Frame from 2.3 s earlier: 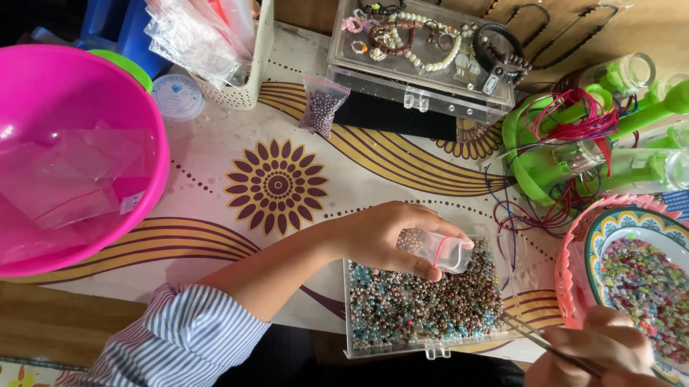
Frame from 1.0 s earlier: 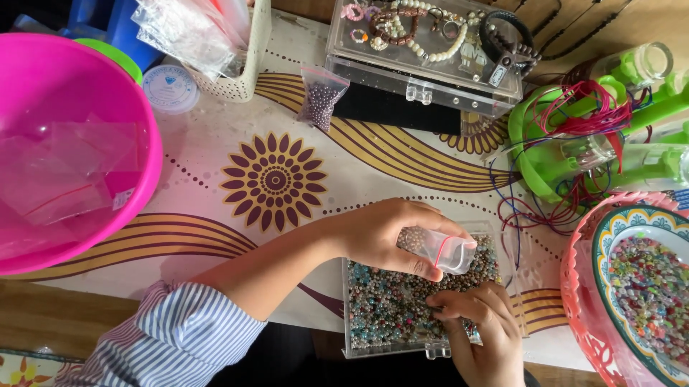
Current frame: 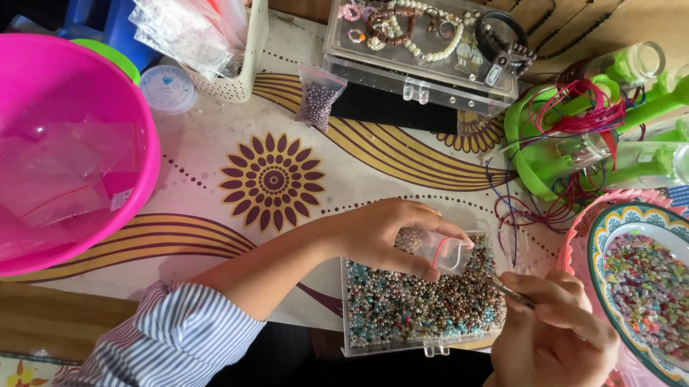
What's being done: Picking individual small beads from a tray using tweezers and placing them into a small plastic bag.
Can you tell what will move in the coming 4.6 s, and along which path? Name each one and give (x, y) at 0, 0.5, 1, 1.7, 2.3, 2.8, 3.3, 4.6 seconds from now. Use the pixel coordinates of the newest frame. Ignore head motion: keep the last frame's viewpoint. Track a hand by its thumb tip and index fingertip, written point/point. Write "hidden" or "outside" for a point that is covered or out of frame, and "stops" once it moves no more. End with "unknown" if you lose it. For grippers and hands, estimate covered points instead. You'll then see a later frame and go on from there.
metal tweezers: (527, 301) (463, 314) (456, 311) (454, 312) (461, 313) (456, 312) (528, 324) (420, 292)
right hand: (515, 289)/(547, 313) (455, 312)/(459, 323) (451, 305)/(448, 311) (445, 309)/(448, 314) (457, 314)/(461, 319) (451, 311)/(448, 315) (509, 314)/(536, 331) (406, 288)/(408, 292)

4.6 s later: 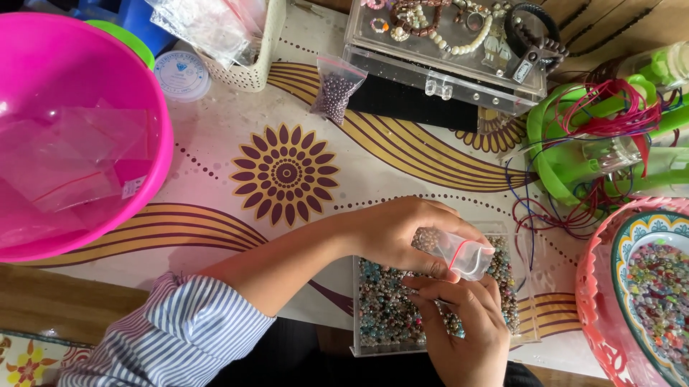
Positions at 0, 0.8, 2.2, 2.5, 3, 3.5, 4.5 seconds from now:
metal tweezers: (436, 296) (407, 284) (476, 310) (471, 308) (473, 314) (478, 318) (582, 333)
left hand: (452, 278)/(487, 249) (453, 274)/(486, 243) (455, 270)/(486, 234) (453, 272)/(484, 236) (456, 273)/(487, 240) (466, 277)/(494, 242) (464, 292)/(498, 252)
right hand: (421, 290)/(423, 295) (393, 277)/(393, 287) (460, 304)/(458, 302) (456, 302)/(455, 304) (464, 315)/(458, 312) (465, 314)/(461, 312) (538, 311)/(569, 319)

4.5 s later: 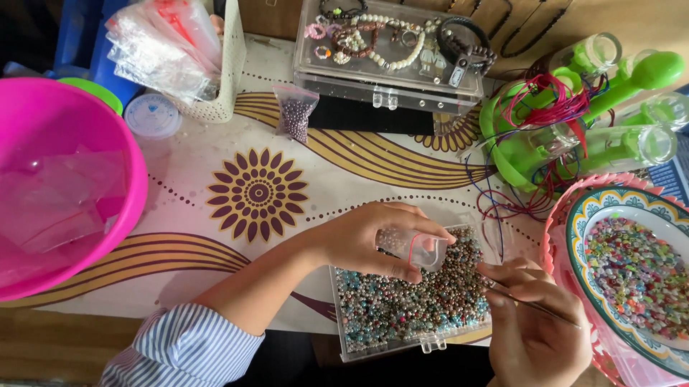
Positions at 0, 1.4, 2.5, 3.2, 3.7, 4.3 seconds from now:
metal tweezers: (530, 304) (537, 323) (503, 308) (441, 299) stops
right hand: (492, 290)/(517, 294) (502, 302)/(522, 308) (472, 292)/(490, 298) (423, 294)/(426, 295) (420, 296)/(422, 294) (427, 297)/(429, 296)

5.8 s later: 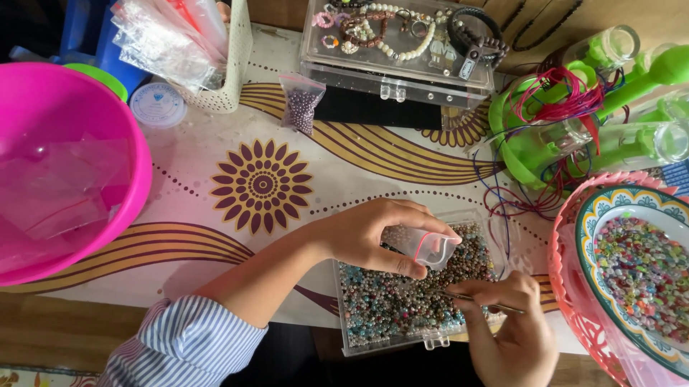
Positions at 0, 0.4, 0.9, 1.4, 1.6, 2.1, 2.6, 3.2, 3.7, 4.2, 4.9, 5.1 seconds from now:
small clear zip bag with red seal: (421, 246) (421, 246) (420, 248) (414, 228) (412, 235) (419, 243) (421, 212) (422, 210) (416, 203) (408, 189) (404, 166) (422, 173)
metal tweezers: (484, 303) (441, 292) (508, 306) (473, 271) (466, 266) (467, 272) (461, 275) (461, 269) (451, 241) (448, 247) (429, 249) (424, 248)
left hand: (423, 275)/(457, 238) (423, 279)/(456, 243) (422, 279)/(458, 242) (421, 243)/(440, 224) (411, 251)/(435, 229) (424, 267)/(435, 227) (425, 233)/(429, 196) (434, 225)/(435, 190) (430, 218)/(429, 184) (406, 205)/(422, 176) (412, 174)/(430, 158) (427, 187)/(445, 172)
right hand: (460, 297)/(478, 301) (429, 292)/(436, 293) (478, 297)/(506, 307) (459, 276)/(465, 269) (454, 275)/(459, 267) (461, 275)/(466, 270) (456, 280)/(460, 271) (451, 273)/(456, 270) (441, 249)/(442, 243) (445, 248)/(431, 252) (423, 253)/(413, 245) (414, 252)/(405, 247)

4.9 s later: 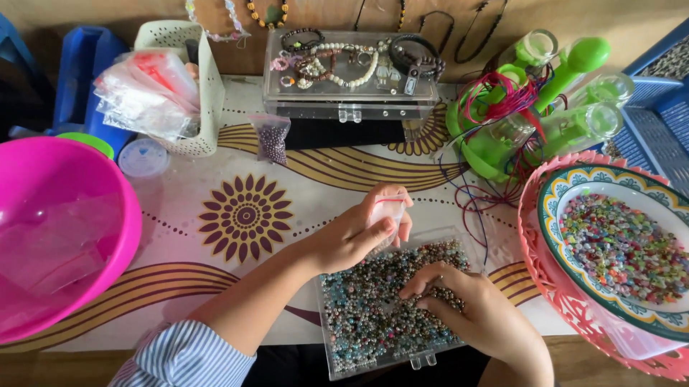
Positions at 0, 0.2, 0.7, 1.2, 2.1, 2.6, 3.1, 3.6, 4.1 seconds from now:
small clear zip bag with red seal: (385, 216) (401, 222) (391, 220) (411, 255) (384, 206) (395, 200) (413, 250) (399, 213) (406, 221)
metal tweezers: (425, 293) (421, 293) (421, 291) (498, 289) (434, 270) (426, 280) (499, 283) (426, 273) (430, 279)
left hand: (392, 224)/(410, 205) (405, 236)/(426, 217) (395, 228)/(419, 212) (424, 270)/(435, 249) (394, 208)/(412, 193) (385, 213)/(415, 172) (416, 276)/(447, 237) (407, 230)/(427, 197) (410, 240)/(433, 211)
right hand: (420, 299)/(408, 292) (411, 299)/(402, 294) (414, 294)/(407, 291) (470, 301)/(488, 292) (422, 275)/(419, 266) (416, 283)/(413, 281) (468, 276)/(497, 285) (423, 275)/(417, 278) (421, 283)/(415, 285)

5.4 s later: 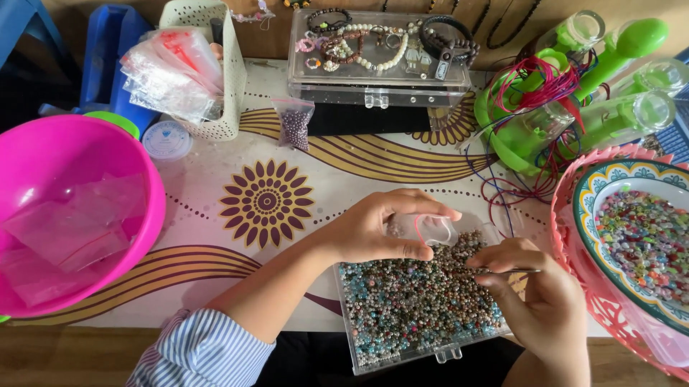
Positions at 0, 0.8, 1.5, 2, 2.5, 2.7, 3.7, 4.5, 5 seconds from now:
small clear zip bag with red seal: (422, 229) (422, 231) (419, 225) (422, 233) (421, 239) stops
metal tweezers: (504, 271) (492, 292) (440, 287) (452, 292) (519, 292) (468, 305) (448, 296) (508, 283) (455, 300)
left hand: (429, 257)/(454, 219) (427, 257)/(453, 222) (428, 252)/(451, 216) (428, 262)/(456, 226) (429, 268)/(455, 231) (429, 267)/(456, 232) stops
right hand: (480, 277)/(494, 271) (478, 294)/(477, 297) (425, 290)/(425, 289) (437, 295)/(437, 295) (500, 297)/(517, 292) (455, 311)/(456, 312) (433, 296)/(431, 302) (482, 278)/(501, 286) (439, 300)/(435, 304)

